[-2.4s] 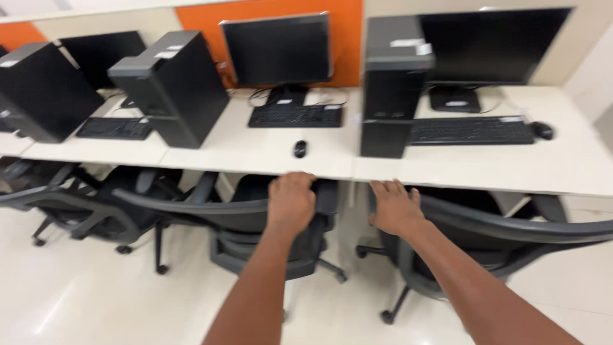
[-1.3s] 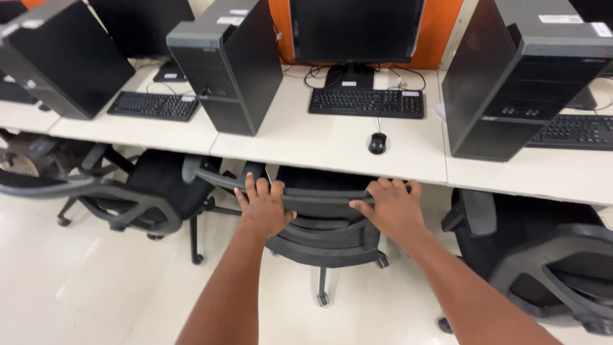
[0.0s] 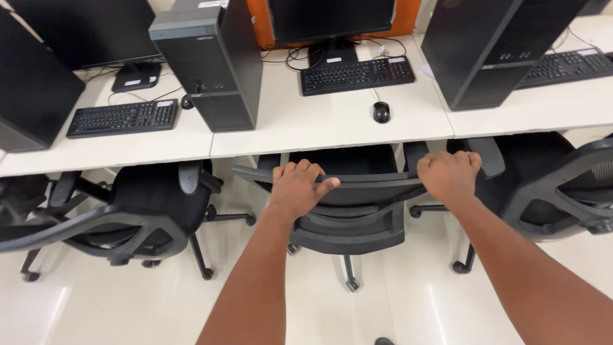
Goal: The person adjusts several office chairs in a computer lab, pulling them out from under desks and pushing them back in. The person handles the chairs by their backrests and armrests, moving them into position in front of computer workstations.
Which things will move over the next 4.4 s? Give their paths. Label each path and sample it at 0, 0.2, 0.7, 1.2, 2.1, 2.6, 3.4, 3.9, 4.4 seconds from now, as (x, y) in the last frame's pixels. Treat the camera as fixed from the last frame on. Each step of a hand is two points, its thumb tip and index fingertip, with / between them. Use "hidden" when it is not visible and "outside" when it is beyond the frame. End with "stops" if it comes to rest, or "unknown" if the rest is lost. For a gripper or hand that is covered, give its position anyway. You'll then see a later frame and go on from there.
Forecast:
black office chair with wide mesh back: (345, 201) (341, 198) (331, 193) (330, 197) (342, 205) stops
black office chair with curved back frame: (134, 218) (134, 218) (134, 218) (134, 218) (125, 220) (130, 227) (141, 223) (157, 219) (159, 218)
left hand: (338, 183)/(319, 178) (334, 175)/(315, 171) (313, 167)/(297, 166) (317, 169)/(301, 167) (73, 255)/(68, 226) (66, 263)/(59, 239) (50, 262)/(52, 236) (66, 241)/(67, 225) (62, 227)/(64, 218)
right hand: (426, 161)/(428, 174) (421, 155)/(424, 170) (393, 147)/(400, 159) (399, 150)/(402, 159) (169, 209)/(163, 195) (91, 257)/(129, 234) (111, 211)/(145, 227) (160, 198)/(176, 207) (162, 199)/(162, 204)

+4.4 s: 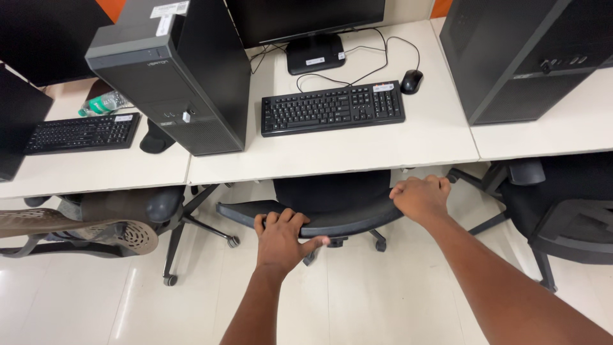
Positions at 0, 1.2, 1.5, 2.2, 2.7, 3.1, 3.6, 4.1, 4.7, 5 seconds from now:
black office chair with curved back frame: (330, 211) (363, 207) stops
tan perforated-back office chair: (101, 228) (101, 228) (122, 211) (161, 217) (160, 213) (156, 214) (162, 216) (162, 221) stops
left hand: (326, 238)/(307, 223) (151, 227)/(158, 215) (65, 236)/(61, 210) (45, 220)/(42, 216) outside outside/(7, 206) outside/(16, 207) (6, 237)/(12, 220) (9, 232)/(12, 220) outside/(2, 223)
right hand: (400, 196)/(394, 202) (254, 212)/(262, 192) (188, 191)/(195, 176) (58, 189)/(83, 193) (69, 182)/(111, 188) (71, 179)/(100, 195) (82, 181)/(106, 194) (83, 196)/(110, 209) (103, 189)/(120, 201) (109, 187)/(127, 199)

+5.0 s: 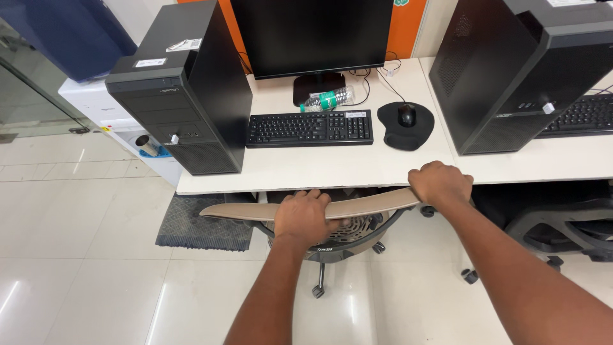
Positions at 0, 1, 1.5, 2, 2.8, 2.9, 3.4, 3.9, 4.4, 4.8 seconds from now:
tan perforated-back office chair: (330, 223) (346, 227) (345, 228) (343, 226) (347, 224) (347, 226) (350, 230) (341, 218) stops
left hand: (342, 224)/(324, 208) (339, 206)/(333, 209) (337, 201)/(333, 204) (332, 200)/(335, 204) (335, 200)/(337, 204) (333, 201)/(335, 203) (326, 194)/(322, 200) (327, 187)/(325, 190) (334, 198)/(331, 202) (329, 199)/(326, 202)
right hand: (420, 179)/(423, 192) (419, 179)/(424, 189) (425, 180)/(427, 188) (422, 176)/(424, 185) (422, 179)/(424, 189) (421, 182)/(424, 191) (419, 181)/(421, 190) (417, 171)/(418, 181) (420, 174)/(422, 186) (409, 179)/(418, 179)

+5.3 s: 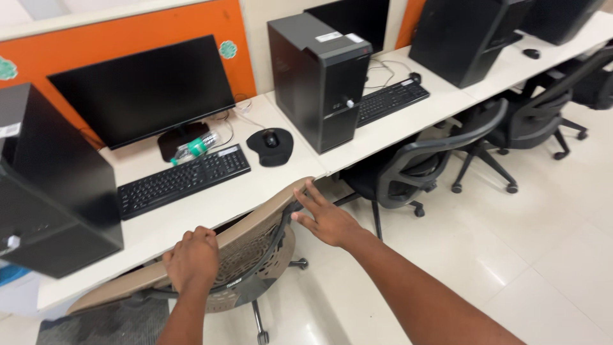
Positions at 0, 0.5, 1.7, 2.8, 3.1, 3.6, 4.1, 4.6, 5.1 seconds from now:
black office chair with curved back frame: (407, 168) (407, 168) (407, 168) (427, 157) (424, 158) (416, 166) (405, 175) (403, 185) (395, 191)
tan perforated-back office chair: (238, 259) (256, 252) (436, 160) stops
left hand: (206, 237)/(210, 241) (213, 241)/(214, 234) (321, 231)/(310, 213) (421, 184)/(410, 168) (425, 182)/(410, 166) (415, 181)/(401, 170) (419, 187)/(401, 176) (408, 192)/(398, 183) (415, 198)/(401, 186)
right hand: (295, 218)/(299, 193) (387, 230)/(389, 210) (442, 202)/(433, 184) (466, 177)/(452, 151) (460, 167)/(445, 145) (469, 156)/(448, 141) (457, 158)/(445, 147) (464, 173)/(451, 165) (462, 177)/(449, 169)

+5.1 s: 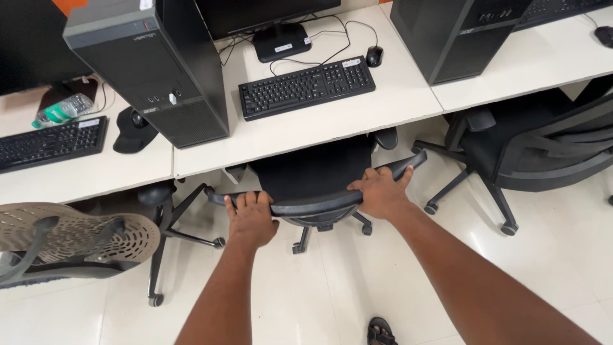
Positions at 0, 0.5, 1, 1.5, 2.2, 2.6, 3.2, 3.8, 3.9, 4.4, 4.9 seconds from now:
black office chair with wide mesh back: (546, 146) (546, 146) (546, 146) (546, 146) (546, 146) (583, 126) (551, 116) (563, 115) (556, 121) (574, 125) (589, 124)
black office chair with curved back frame: (316, 192) (319, 189) (315, 184) (316, 186) (354, 179) stops
left hand: (276, 223)/(268, 201) (274, 209)/(270, 194) (278, 200)/(273, 187) (266, 202)/(262, 176) (547, 130)/(547, 89) outside (580, 79)/(573, 53) outside outside outside outside
right hand: (357, 208)/(350, 191) (341, 207)/(350, 188) (342, 192)/(350, 171) (357, 209)/(361, 167) outside outside outside outside outside outside outside

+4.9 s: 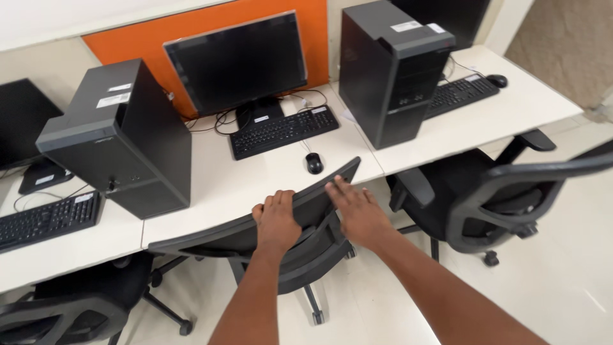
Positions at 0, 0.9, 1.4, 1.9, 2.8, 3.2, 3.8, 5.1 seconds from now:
black office chair with wide mesh back: (292, 244) (285, 228) stops
black office chair with curved back frame: (493, 203) (493, 203) (480, 206) (476, 202) (460, 195) (464, 195) stops
left hand: (287, 224)/(293, 195) (279, 215)/(270, 189) (486, 198)/(491, 165) (494, 187)/(501, 164) (462, 171)/(463, 149) (468, 171)/(467, 147) (470, 167)/(471, 142) (484, 178)/(481, 149)
right hand: (344, 222)/(331, 186) (375, 192)/(356, 161) (545, 158)/(555, 146) (549, 164)/(547, 159) (526, 160)/(529, 158) (532, 146)/(535, 154) (531, 131)/(535, 145) (538, 137)/(537, 149)

